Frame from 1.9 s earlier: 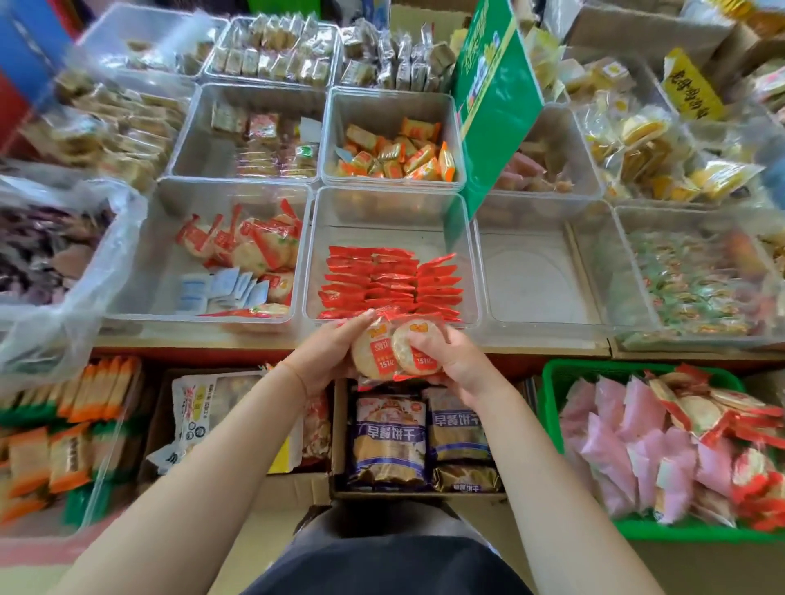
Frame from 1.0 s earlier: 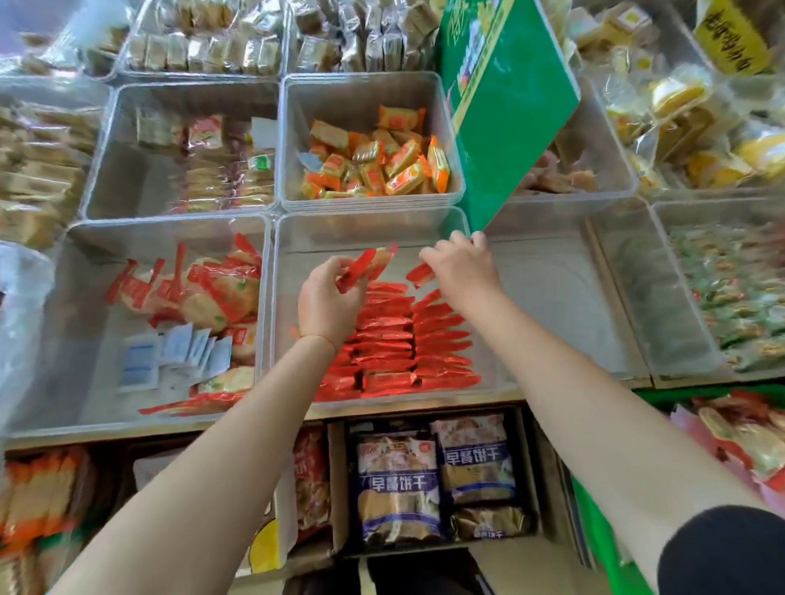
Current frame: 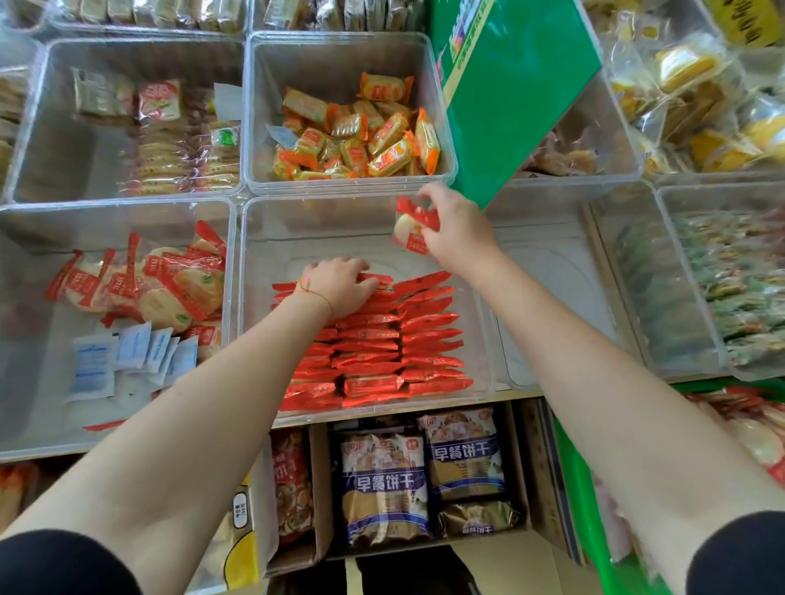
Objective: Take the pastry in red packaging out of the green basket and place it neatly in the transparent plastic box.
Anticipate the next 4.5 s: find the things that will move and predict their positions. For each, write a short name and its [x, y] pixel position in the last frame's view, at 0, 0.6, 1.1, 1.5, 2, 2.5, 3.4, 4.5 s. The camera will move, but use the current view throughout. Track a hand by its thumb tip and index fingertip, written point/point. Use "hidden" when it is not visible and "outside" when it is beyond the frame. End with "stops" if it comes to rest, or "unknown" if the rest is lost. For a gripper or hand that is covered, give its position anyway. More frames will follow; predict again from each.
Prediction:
round pastry in red wrapper: [415, 228] [405, 280] [421, 277] [421, 277] hidden hidden hidden hidden
left hand: [376, 277]/[366, 268] [376, 284]/[363, 280] [390, 313]/[393, 306] [562, 406]/[567, 403] [780, 496]/[777, 488] outside outside/[759, 460] outside/[629, 587]
right hand: [423, 223]/[419, 201] [422, 280]/[414, 279] [441, 332]/[426, 325] [588, 418]/[576, 424] outside outside outside outside

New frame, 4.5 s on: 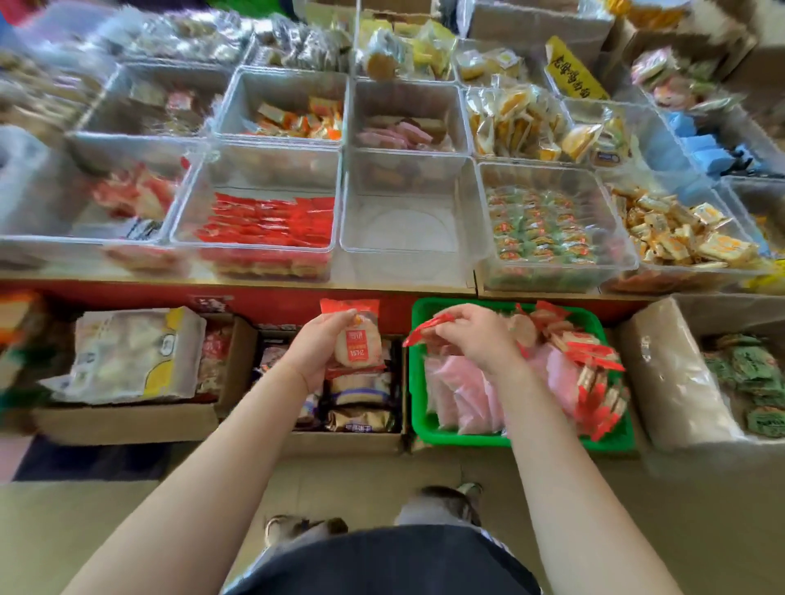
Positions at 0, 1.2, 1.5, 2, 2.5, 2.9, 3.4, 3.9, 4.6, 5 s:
round pastry in red wrapper: [356, 336] [207, 172] [214, 150] [225, 150] [247, 161] [242, 181] [238, 187] [243, 190] [243, 190] hidden
round pastry in red wrapper: [429, 328] [269, 191] [254, 158] [234, 188] [236, 181] hidden hidden hidden hidden hidden
left hand: [355, 313]/[359, 319] [204, 183]/[197, 177] [209, 159]/[200, 161] [217, 154]/[209, 162] [228, 176]/[220, 149] [224, 176]/[218, 145] [221, 174]/[218, 147] [200, 220]/[196, 201] [353, 326]/[358, 333] [549, 338]/[555, 348]
right hand: [434, 330]/[433, 323] [276, 204]/[288, 202] [266, 171]/[270, 162] [245, 187]/[247, 186] [254, 149]/[254, 148] [257, 172]/[250, 172] [241, 189]/[242, 178] [210, 209]/[216, 194] [390, 337]/[380, 342] [583, 347]/[580, 341]

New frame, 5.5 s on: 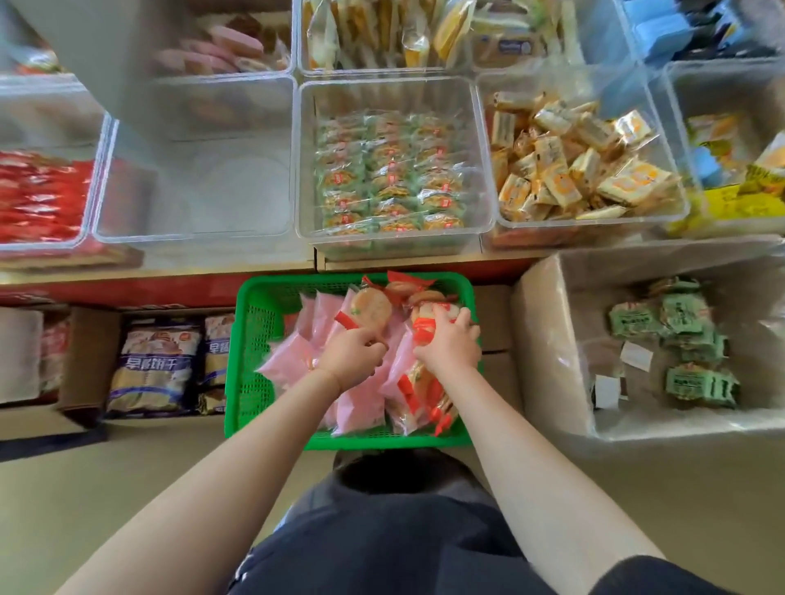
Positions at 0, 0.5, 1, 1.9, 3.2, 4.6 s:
round pastry in red wrapper: [426, 324] [410, 307] [337, 318] outside outside [43, 153]
round pastry in red wrapper: hidden [430, 294] [364, 319] [8, 240] [62, 161] [72, 166]
left hand: [375, 348]/[384, 354] [403, 325]/[380, 276] [359, 327]/[361, 304] outside outside outside
right hand: [420, 346]/[438, 310] [415, 300]/[419, 303] [373, 305]/[372, 311] outside/[1, 224] [63, 156]/[62, 160] [61, 148]/[63, 149]

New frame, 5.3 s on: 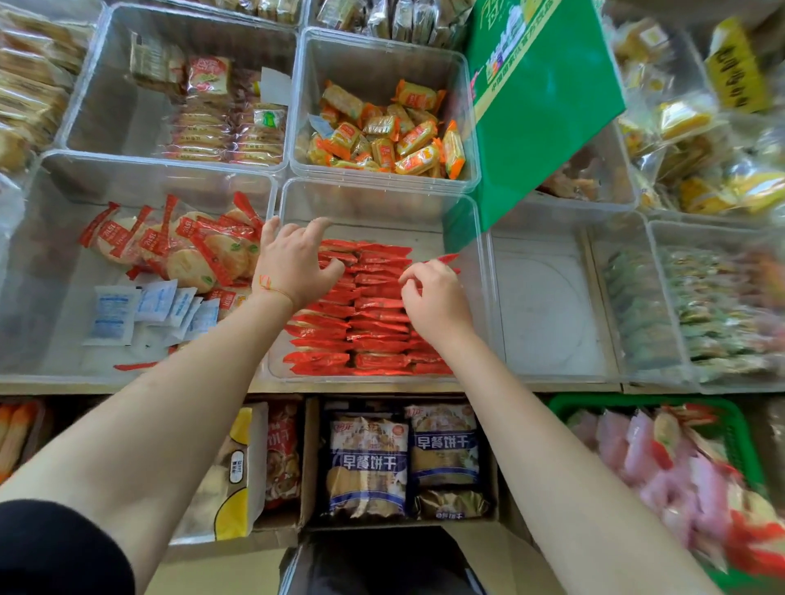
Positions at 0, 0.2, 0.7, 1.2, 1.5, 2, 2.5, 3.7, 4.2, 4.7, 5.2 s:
round pastry in red wrapper: hidden hidden hidden [755, 530] [756, 529] [770, 511] [739, 470] [637, 472] [375, 389] [349, 258] [346, 237]
round pastry in red wrapper: [665, 436] [665, 436] [665, 436] [665, 436] [665, 436] [665, 436] hidden [665, 457] [427, 419] [442, 287] [422, 252]
left hand: [336, 256]/[324, 222] [381, 289]/[372, 280] [656, 443]/[657, 438] [732, 505]/[742, 511] [736, 507]/[731, 505] [734, 484]/[728, 488] [752, 466]/[724, 460] [661, 471]/[631, 454] [389, 407]/[369, 371] [350, 276]/[321, 270] [341, 253]/[315, 252]
right hand: [413, 279]/[403, 283] [461, 327]/[445, 329] [671, 441]/[653, 435] [749, 536]/[731, 494] [761, 513]/[739, 509] [765, 488]/[767, 493] [722, 464]/[711, 473] [693, 453]/[656, 448] [435, 413]/[417, 399] [446, 290]/[450, 280] [432, 244]/[429, 239]

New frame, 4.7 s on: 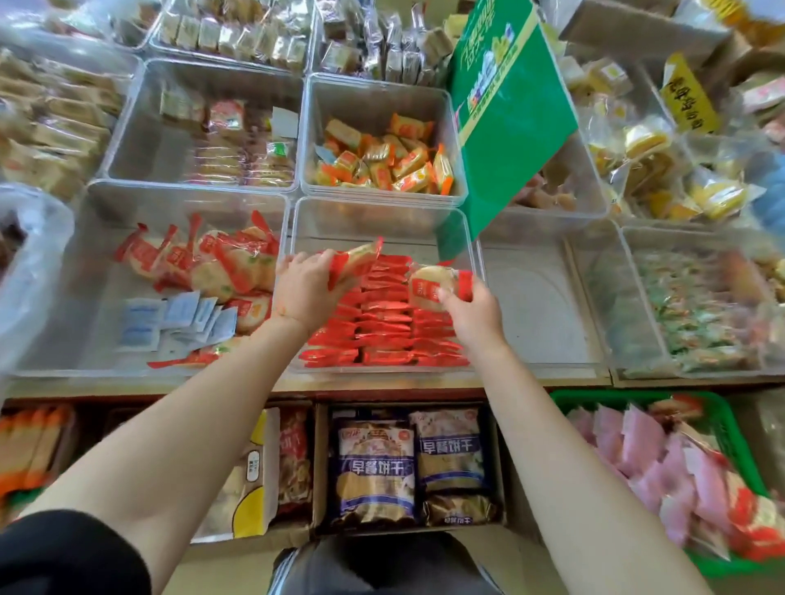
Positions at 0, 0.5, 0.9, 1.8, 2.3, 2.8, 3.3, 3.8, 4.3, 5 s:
round pastry in red wrapper: [356, 261] [352, 246] [353, 248] [418, 258] hidden hidden hidden hidden hidden hidden
round pastry in red wrapper: [438, 285] [419, 259] hidden hidden hidden hidden hidden hidden hidden hidden
left hand: [357, 277]/[331, 273] [348, 259]/[325, 260] [345, 255]/[326, 259] [346, 267]/[324, 249] [345, 264]/[326, 251] [441, 338]/[435, 338] [634, 454]/[631, 457] [679, 460]/[682, 459] [746, 444]/[706, 412] [720, 445]/[701, 433]
right hand: [442, 286]/[444, 277] [428, 250]/[425, 247] [379, 247]/[375, 220] [430, 259]/[423, 254] [391, 270]/[402, 242] [477, 349]/[461, 348] [671, 432]/[657, 427] [721, 435]/[716, 437] [729, 415]/[713, 427] [706, 419]/[697, 410]

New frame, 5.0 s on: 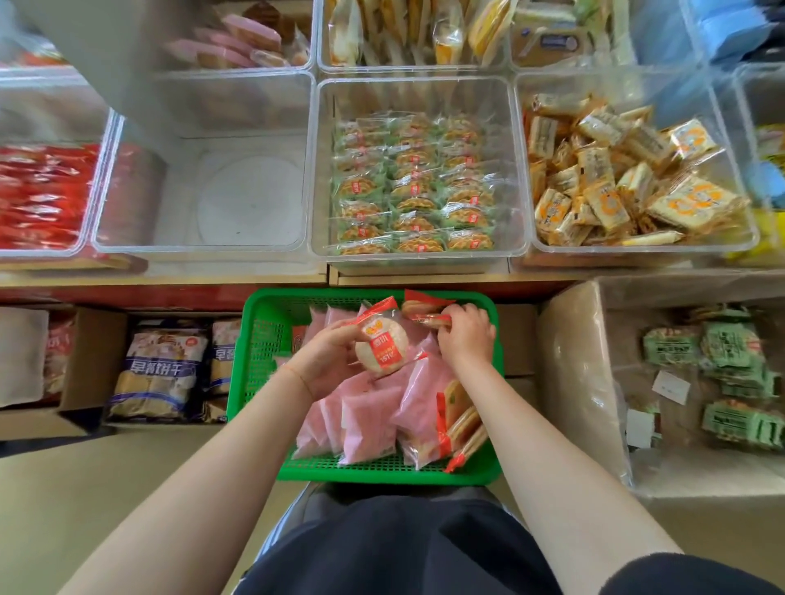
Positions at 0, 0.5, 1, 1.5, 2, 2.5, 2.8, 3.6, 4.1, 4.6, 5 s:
round pastry in red wrapper: [383, 340] [381, 326] [338, 352] [210, 329] outside outside outside outside outside outside [17, 128]
round pastry in red wrapper: [433, 319] [398, 321] [356, 329] [256, 320] outside outside outside [18, 138] outside stops
left hand: [374, 341]/[377, 330] [382, 298]/[404, 318] [348, 302]/[370, 318] [218, 327]/[230, 313] outside outside outside outside outside outside outside
right hand: [444, 321]/[446, 313] [377, 333]/[397, 323] [359, 320]/[371, 315] [246, 333]/[269, 302] outside outside outside [33, 137]/[36, 143] outside outside [26, 124]/[35, 129]

